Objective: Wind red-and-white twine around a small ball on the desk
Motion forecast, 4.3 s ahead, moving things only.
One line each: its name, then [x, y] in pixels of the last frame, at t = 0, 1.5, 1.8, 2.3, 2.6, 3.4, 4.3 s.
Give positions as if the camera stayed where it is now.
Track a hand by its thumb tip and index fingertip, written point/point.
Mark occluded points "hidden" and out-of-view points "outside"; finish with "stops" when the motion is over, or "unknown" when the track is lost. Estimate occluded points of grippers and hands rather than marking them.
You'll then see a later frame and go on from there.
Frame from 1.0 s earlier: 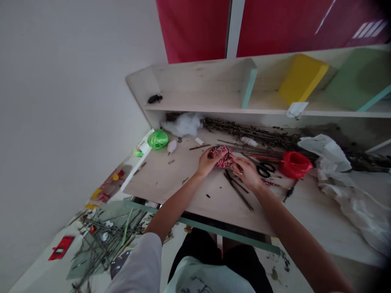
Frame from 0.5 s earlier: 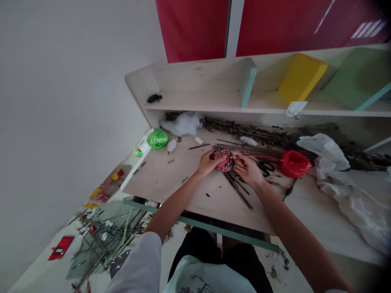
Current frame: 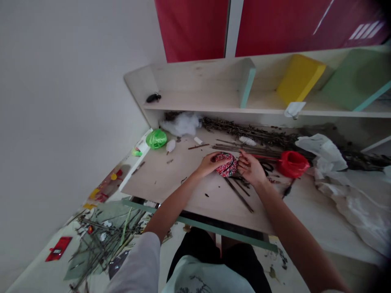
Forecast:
red-and-white twine ball: [225, 164] [226, 166] [219, 155] [210, 145] [213, 145] [217, 147] [224, 162]
left hand: [230, 161]/[230, 158] [225, 157]/[229, 156] [211, 145]/[218, 145] [200, 141]/[215, 145] [203, 141]/[215, 143] [213, 145]/[214, 143] [228, 160]/[228, 154]
right hand: [241, 153]/[241, 152] [237, 154]/[237, 156] [236, 155]/[236, 156] [234, 156]/[233, 158] [232, 156]/[231, 160] [228, 160]/[228, 165] [239, 154]/[237, 155]

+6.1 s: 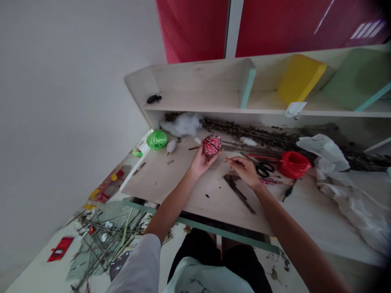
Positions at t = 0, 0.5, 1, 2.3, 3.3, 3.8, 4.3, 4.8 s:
red-and-white twine ball: [212, 145] [212, 146] [215, 150] [228, 170] [204, 146] [200, 144] [217, 154] [228, 169]
left hand: [203, 140]/[216, 143] [203, 141]/[215, 143] [214, 146]/[212, 142] [232, 170]/[233, 161] [195, 140]/[208, 143] [190, 140]/[205, 140] [221, 152]/[217, 146] [231, 170]/[234, 160]
right hand: [227, 161]/[227, 164] [224, 164]/[224, 169] [227, 162]/[229, 169] [243, 153]/[241, 156] [248, 153]/[250, 157] [232, 164]/[233, 169] [242, 159]/[248, 166] [246, 154]/[244, 152]

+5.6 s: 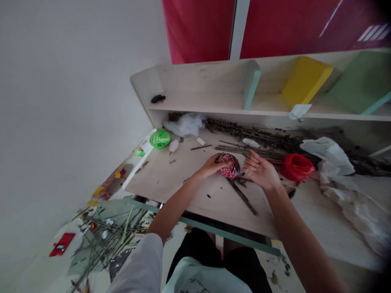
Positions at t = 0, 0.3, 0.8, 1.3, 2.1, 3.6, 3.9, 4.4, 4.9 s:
red-and-white twine ball: [229, 166] [231, 169] [232, 177] [226, 153] [222, 151] [228, 162] [229, 164] [228, 161] [230, 165]
left hand: [233, 162]/[231, 159] [235, 167]/[235, 162] [235, 178]/[238, 171] [219, 149]/[223, 148] [222, 150]/[218, 146] [232, 160]/[231, 154] [235, 164]/[233, 156] [231, 158]/[227, 154] [235, 164]/[233, 157]
right hand: [251, 154]/[254, 157] [254, 151]/[256, 149] [243, 155]/[242, 155] [235, 159]/[237, 163] [228, 162]/[230, 167] [248, 154]/[246, 154] [251, 154]/[251, 155] [256, 155]/[261, 162] [257, 152]/[259, 153]

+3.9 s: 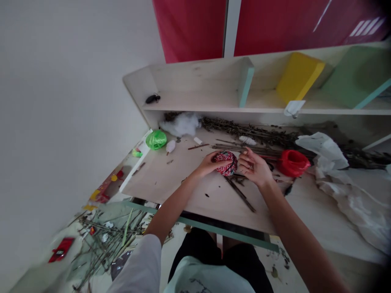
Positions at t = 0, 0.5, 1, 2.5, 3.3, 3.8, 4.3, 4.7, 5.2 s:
red-and-white twine ball: [225, 163] [224, 160] [227, 164] [230, 168] [230, 165] [225, 155] [223, 150] [228, 153] [227, 154]
left hand: [231, 162]/[229, 155] [227, 156]/[224, 153] [231, 162]/[230, 155] [232, 167]/[233, 159] [226, 161]/[230, 156] [216, 152]/[221, 148] [220, 150]/[221, 146] [194, 139]/[194, 137] [190, 138]/[182, 135]
right hand: [247, 152]/[247, 153] [252, 153]/[257, 159] [253, 150]/[255, 151] [246, 152]/[246, 149] [239, 154]/[236, 153] unknown

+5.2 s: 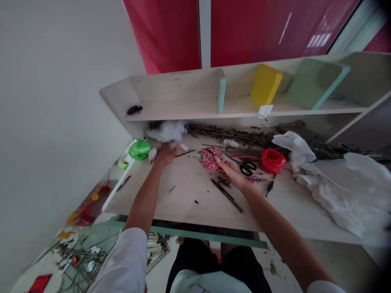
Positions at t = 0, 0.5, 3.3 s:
left hand: [177, 146]/[169, 143] [171, 186]/[163, 171] unknown
right hand: [215, 158]/[221, 167] [212, 163]/[220, 170] [214, 159]/[211, 163]

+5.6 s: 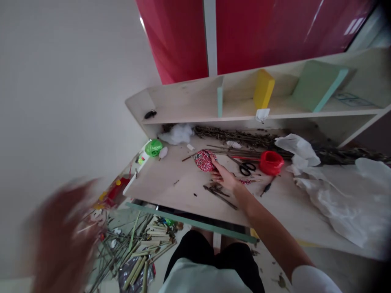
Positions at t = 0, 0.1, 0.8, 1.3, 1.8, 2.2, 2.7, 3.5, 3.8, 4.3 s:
red-and-white twine ball: [205, 160] [205, 161] [201, 151] [203, 155] [211, 167] [212, 171] [211, 171] [203, 153] [205, 154] [206, 155]
right hand: [210, 159]/[211, 169] [210, 160]/[213, 169] [212, 161]/[212, 167] [208, 165]/[210, 169] [217, 157]/[219, 162] [221, 156]/[220, 158] [219, 158]/[222, 162] [214, 161]/[216, 164] [210, 164]/[213, 166] [208, 164]/[213, 167]

